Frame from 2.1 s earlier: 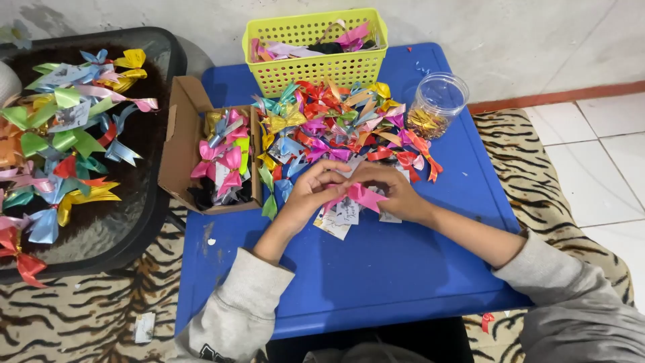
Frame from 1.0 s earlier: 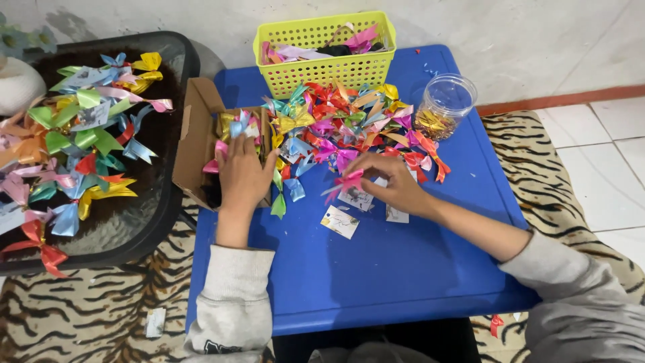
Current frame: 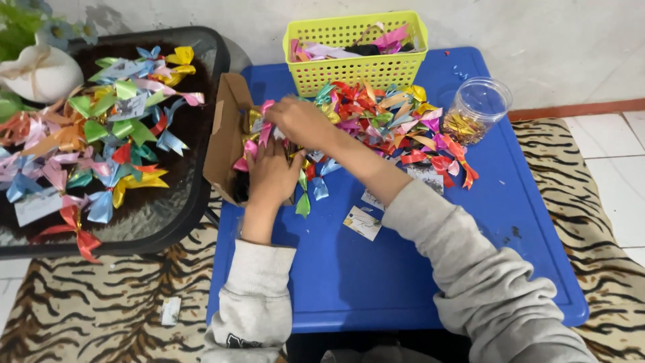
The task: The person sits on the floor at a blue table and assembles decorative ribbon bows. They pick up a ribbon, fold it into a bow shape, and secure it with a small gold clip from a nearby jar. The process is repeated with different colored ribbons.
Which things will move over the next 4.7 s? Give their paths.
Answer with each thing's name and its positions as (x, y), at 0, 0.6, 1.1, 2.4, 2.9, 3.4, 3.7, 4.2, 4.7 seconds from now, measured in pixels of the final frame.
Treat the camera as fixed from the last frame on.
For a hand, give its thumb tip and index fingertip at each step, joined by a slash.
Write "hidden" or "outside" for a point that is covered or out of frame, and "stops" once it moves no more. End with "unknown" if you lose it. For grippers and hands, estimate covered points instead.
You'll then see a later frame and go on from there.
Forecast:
pink ribbon bow: (265, 119) (272, 114) (273, 119) (279, 117) stops
lavender satin ribbon: (328, 51) (328, 51) (328, 51) (328, 51) (328, 51) (328, 51) (328, 51) (328, 51) (367, 82)
left hand: (304, 152)/(280, 140) (300, 149)/(276, 124) (297, 153)/(283, 143) (294, 150)/(281, 136) (331, 158)/(331, 151) (375, 189)/(375, 186) (377, 192)/(375, 190) (368, 188)/(375, 180) (366, 178)/(372, 165)
right hand: (273, 121)/(269, 121) (288, 136)/(284, 131) (291, 144)/(284, 138) (339, 261)/(318, 253) (337, 261)/(315, 252) (344, 267)/(329, 268) (346, 271)/(336, 273) (425, 77)/(411, 66) (377, 141)/(365, 129)

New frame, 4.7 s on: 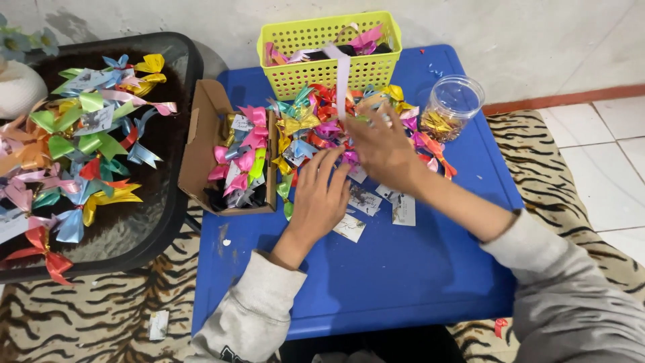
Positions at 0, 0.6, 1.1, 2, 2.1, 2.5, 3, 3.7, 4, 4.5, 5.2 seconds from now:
lavender satin ribbon: (343, 81) (336, 144) (350, 175) (357, 157) (347, 145) (352, 162) (355, 166) (351, 168) (353, 172) stops
left hand: (345, 178)/(350, 165) (356, 182)/(357, 175) (355, 189)/(356, 187) (334, 184)/(339, 174) (333, 179)/(335, 166) (350, 173)/(342, 167) (350, 176)/(348, 174) (356, 181)/(353, 175) stops
right hand: (355, 140)/(342, 128) (381, 173)/(362, 168) (368, 194)/(356, 180) (393, 148)/(388, 151) (386, 157)/(378, 157) (370, 182)/(367, 177) (371, 180)/(370, 176) (361, 188)/(366, 183) (363, 186)/(365, 184) stops

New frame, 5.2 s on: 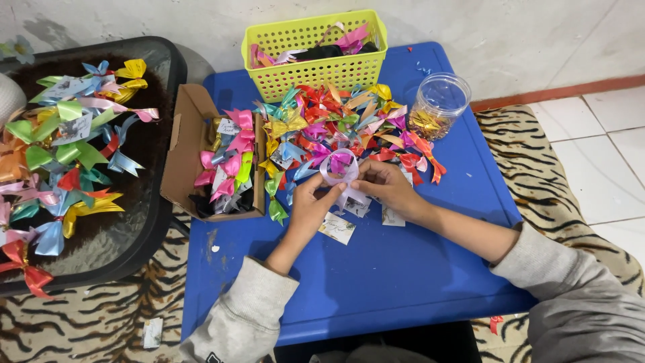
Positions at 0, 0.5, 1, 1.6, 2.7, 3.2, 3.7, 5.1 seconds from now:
lavender satin ribbon: (341, 175) (342, 176) (321, 121) (335, 95) (341, 172) (341, 172) (340, 172) (350, 189)
left hand: (345, 185)/(343, 179) (346, 186)/(343, 178) (327, 133)/(327, 132) (344, 100)/(344, 101) (349, 186)/(345, 178) (347, 183)/(344, 177) (344, 185)/(341, 177) (351, 190)/(349, 184)
right hand: (350, 184)/(351, 182) (351, 185)/(351, 182) (303, 310)/(310, 278) outside (349, 183)/(353, 184) (349, 183)/(353, 183) (351, 184)/(354, 183) (351, 183)/(347, 187)

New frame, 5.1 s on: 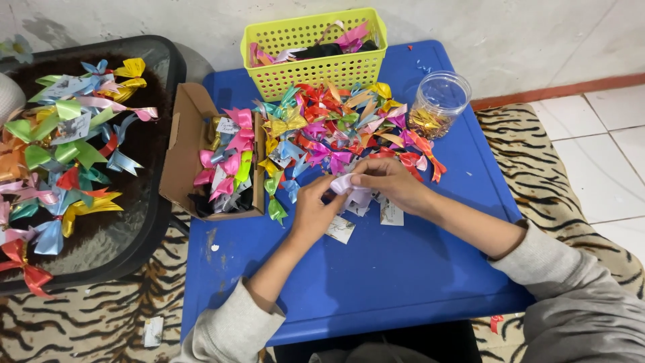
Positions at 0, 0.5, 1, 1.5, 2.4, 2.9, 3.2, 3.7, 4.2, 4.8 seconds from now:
right hand: (349, 182)/(345, 185) (350, 173)/(343, 176) (349, 185)/(342, 181) (348, 184)/(342, 179) (349, 182)/(345, 173) (350, 183)/(345, 169) (349, 184)/(344, 171) (346, 195)/(342, 155) (344, 191)/(342, 162) (346, 184)/(344, 167)

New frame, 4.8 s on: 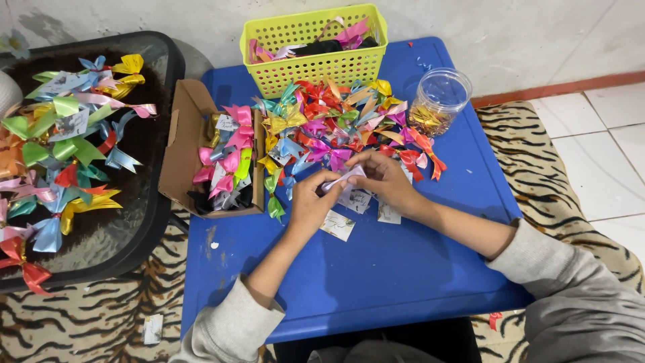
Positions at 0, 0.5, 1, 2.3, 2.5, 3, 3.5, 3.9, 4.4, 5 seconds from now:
small gold twist tie: hidden hidden hidden hidden hidden (415, 107) (350, 188) (349, 181) stops
left hand: (346, 184)/(345, 181) (340, 181)/(342, 179) (341, 181)/(340, 178) (338, 179)/(339, 178) (341, 181)/(340, 178) (339, 179)/(339, 176) (334, 172)/(334, 169) (338, 175)/(338, 171) (344, 182)/(344, 178) (344, 182)/(346, 179)
right hand: (346, 181)/(344, 164) (349, 181)/(346, 163) (419, 64)/(442, 76) (422, 121)/(444, 124) (410, 78)/(440, 115) (420, 114)/(408, 103) (356, 193)/(351, 190) (354, 188)/(351, 177) (354, 187)/(350, 180) (352, 190)/(352, 186)

